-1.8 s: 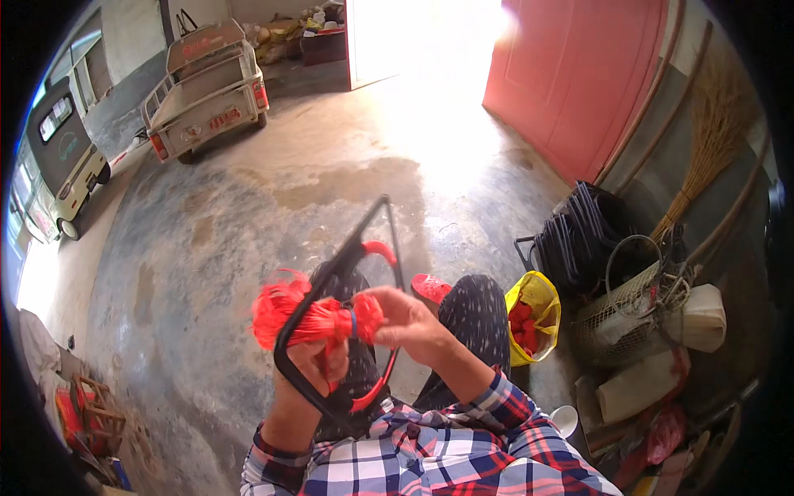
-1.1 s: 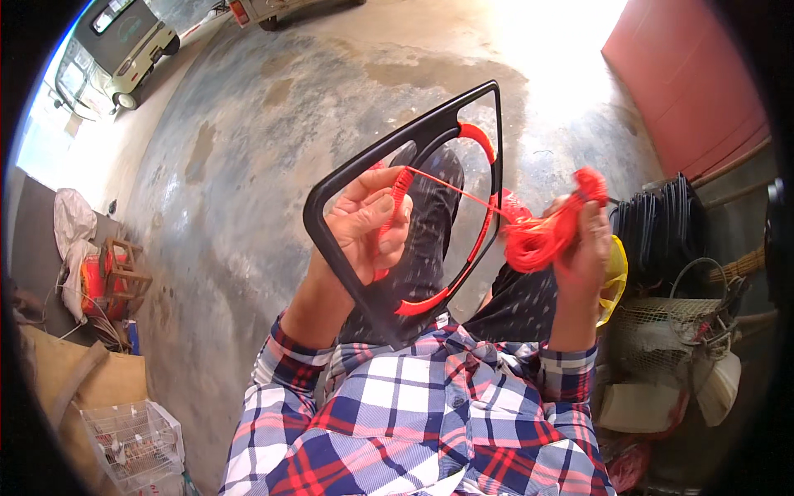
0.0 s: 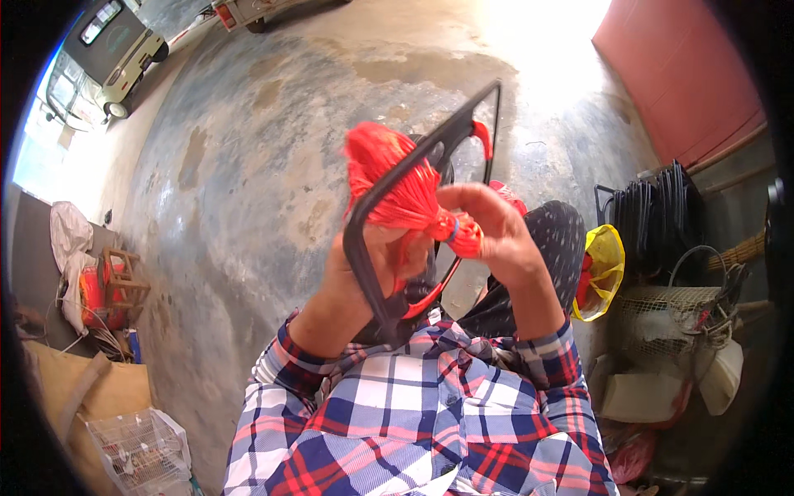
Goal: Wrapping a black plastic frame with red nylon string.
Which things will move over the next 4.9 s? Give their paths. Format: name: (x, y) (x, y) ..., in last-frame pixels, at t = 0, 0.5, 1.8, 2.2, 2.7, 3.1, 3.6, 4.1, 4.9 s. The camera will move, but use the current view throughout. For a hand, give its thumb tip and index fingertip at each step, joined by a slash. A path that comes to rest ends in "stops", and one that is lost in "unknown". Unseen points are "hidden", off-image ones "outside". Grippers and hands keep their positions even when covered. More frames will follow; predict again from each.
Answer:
black plastic frame with inner ring: (428, 211) (416, 211) (419, 210) (458, 229) (495, 235) (493, 231) (435, 211) (424, 204) (468, 215)
bundle of red nylon string: (407, 192) (559, 174) (335, 180) (365, 197) (393, 203) (424, 164) (399, 191) (554, 185) (485, 231)
left hand: (403, 208)/(426, 189) (399, 215)/(408, 159) (399, 201)/(425, 171) (440, 224)/(467, 206) (447, 221)/(498, 226) (408, 183)/(501, 215) (397, 203)/(430, 175) (401, 215)/(417, 157) (444, 215)/(453, 180)
right hand: (460, 247)/(444, 192) (618, 165)/(595, 138) (453, 225)/(446, 173) (451, 202)/(419, 182) (463, 212)/(416, 197) (465, 178)/(447, 151) (471, 237)/(462, 191) (610, 166)/(582, 136) (478, 194)/(475, 193)

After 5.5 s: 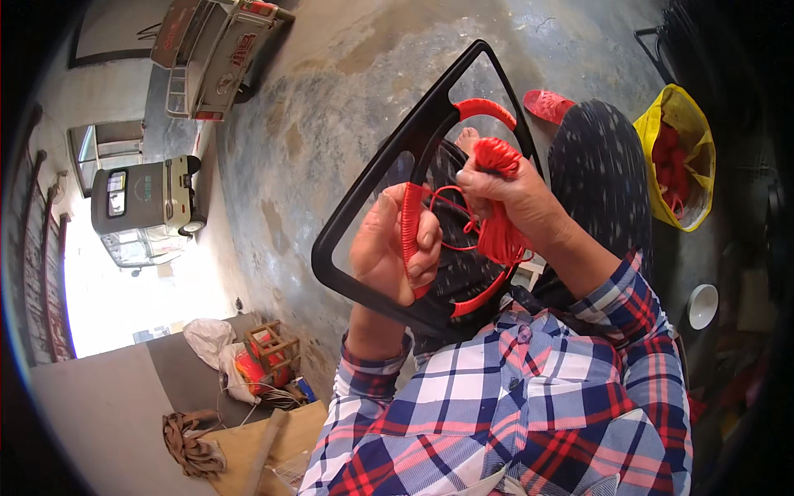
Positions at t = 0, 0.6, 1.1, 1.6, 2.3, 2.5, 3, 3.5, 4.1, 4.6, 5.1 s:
black plastic frame with inner ring: (437, 201) (421, 215) (415, 219) (409, 219) (409, 217) (410, 216) (415, 211) (419, 215) (478, 235) (406, 226) (389, 229)
bundle of red nylon string: (499, 201) (486, 208) (483, 205) (482, 205) (483, 203) (482, 203) (482, 203) (477, 203) (420, 270) (371, 234) (590, 83)
left hand: (370, 194)/(423, 190) (368, 209)/(427, 198) (362, 208)/(413, 200) (357, 222)/(411, 199) (358, 213)/(406, 204) (359, 211)/(405, 206) (360, 214)/(410, 224) (371, 222)/(423, 193) (386, 230)/(477, 229) (391, 241)/(392, 184) (349, 240)/(342, 203)
right hand: (462, 175)/(474, 185) (485, 183)/(457, 176) (483, 178)/(450, 170) (480, 178)/(448, 171) (481, 178)/(450, 170) (480, 178)/(448, 171) (476, 178)/(447, 170) (464, 170)/(445, 163) (426, 260)/(400, 272) (420, 261)/(405, 196) (631, 39)/(583, 20)

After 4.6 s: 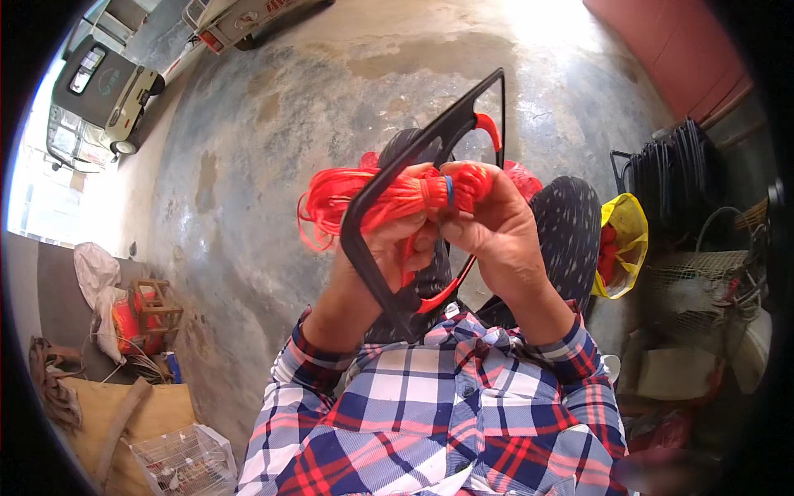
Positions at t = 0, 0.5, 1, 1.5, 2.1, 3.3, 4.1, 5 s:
black plastic frame with inner ring: (432, 205) (395, 207) (373, 215) (444, 221) (419, 201) (425, 206) (421, 201) (379, 210)
bundle of red nylon string: (395, 198) (600, 165) (503, 257) (412, 154) (380, 187) (472, 200) (394, 188) (523, 230)
left hand: (423, 209)/(426, 165) (348, 201)/(356, 163) (316, 206)/(358, 198) (373, 205)/(440, 200) (386, 196)/(412, 163) (386, 200)/(411, 168) (413, 195)/(415, 159) (324, 192)/(366, 185)
right hand: (442, 238)/(445, 178) (642, 150)/(619, 126) (499, 241)/(506, 230) (451, 135)/(432, 132) (431, 235)/(432, 164) (468, 167)/(458, 161) (437, 225)/(442, 162) (513, 214)/(517, 203)

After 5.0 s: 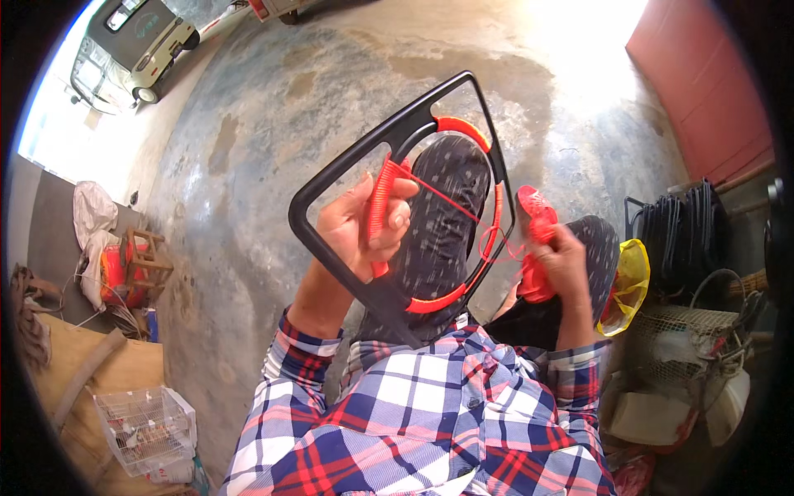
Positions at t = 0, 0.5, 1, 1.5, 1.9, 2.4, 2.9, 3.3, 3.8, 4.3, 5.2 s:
black plastic frame with inner ring: (419, 211) (499, 232) (484, 215) (468, 211) (431, 209) (487, 215) (491, 220) (463, 209) (450, 206) (470, 205) (493, 213)
bundle of red nylon string: (538, 258) (522, 188) (461, 180) (527, 190) (598, 243) (490, 200) (466, 201) (450, 184) (624, 220) (504, 212) (493, 249)
left hand: (367, 180)/(411, 182) (455, 205)/(499, 203) (458, 205)/(485, 197) (446, 192)/(471, 173) (395, 189)/(409, 152) (457, 202)/(485, 176) (456, 215)/(488, 214) (455, 197)/(466, 194) (414, 200)/(440, 150) (443, 198)/(456, 157) (453, 193)/(497, 213)
right hand: (533, 241)/(538, 231) (527, 163)/(518, 148) (520, 209)/(517, 173) (585, 217)/(592, 172) (616, 212)/(599, 204) (507, 155)/(495, 150) (522, 191)/(504, 157) (467, 279)/(492, 192) (663, 201)/(647, 178) (484, 189)/(485, 184) (482, 228)/(477, 223)

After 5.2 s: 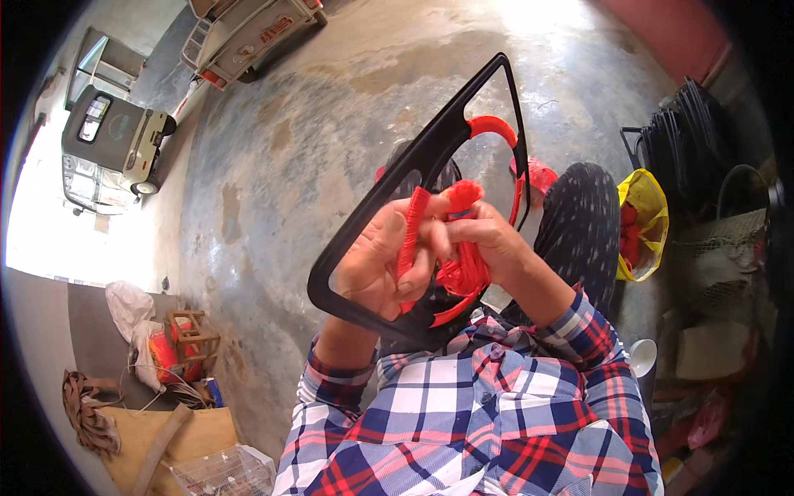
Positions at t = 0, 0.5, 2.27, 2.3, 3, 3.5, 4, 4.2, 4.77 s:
black plastic frame with inner ring: (434, 213) (486, 226) (409, 218) (413, 218) (446, 221) (416, 215) (415, 219) stops
bundle of red nylon string: (463, 242) (420, 157) (455, 245) (450, 244) (423, 227) (451, 196) (561, 194) (555, 204) (579, 215)
left hand: (386, 211)/(442, 210) (408, 200)/(482, 198) (363, 217)/(403, 191) (368, 216)/(411, 191) (389, 234)/(441, 207) (398, 224)/(407, 185) (386, 228)/(396, 176) (383, 226)/(393, 177) (383, 217)/(393, 176)
right hand: (444, 226)/(440, 222) (445, 158)/(407, 133) (449, 228)/(465, 208) (442, 228)/(458, 208) (441, 175)/(425, 156) (489, 216)/(495, 184) (589, 154)/(563, 147) (593, 174)/(567, 157) (633, 176)/(605, 159)

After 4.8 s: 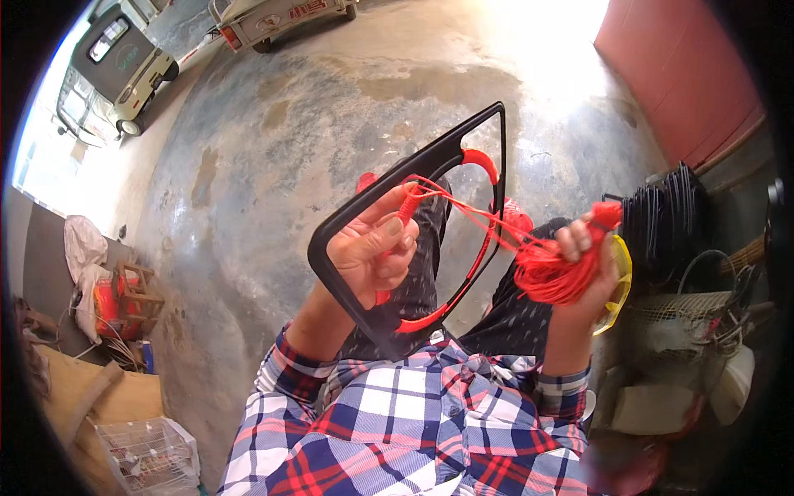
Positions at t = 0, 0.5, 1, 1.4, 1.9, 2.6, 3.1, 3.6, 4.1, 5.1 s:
black plastic frame with inner ring: (419, 233) (404, 227) (408, 231) (486, 260) (441, 231) (395, 189) (409, 223) (410, 218) (414, 229) (415, 231)
bundle of red nylon string: (564, 260) (494, 275) (477, 274) (432, 193) (353, 251) (386, 227) (438, 241) (640, 287) (503, 302) (505, 308)
left hand: (393, 220)/(408, 183) (359, 207)/(392, 193) (379, 206)/(410, 183) (398, 208)/(484, 244) (352, 266)/(424, 219) (384, 211)/(410, 220) (440, 241)/(454, 246) (455, 278)/(466, 241) (445, 300)/(466, 267) (450, 261)/(464, 250)
right hand: (620, 237)/(599, 217) (489, 274)/(497, 267) (469, 266)/(471, 255) (465, 199)/(425, 166) (474, 242)/(452, 223) (437, 291)/(444, 242) (474, 274)/(487, 253) (667, 265)/(655, 258) (487, 292)/(486, 284) (491, 297)/(499, 298)

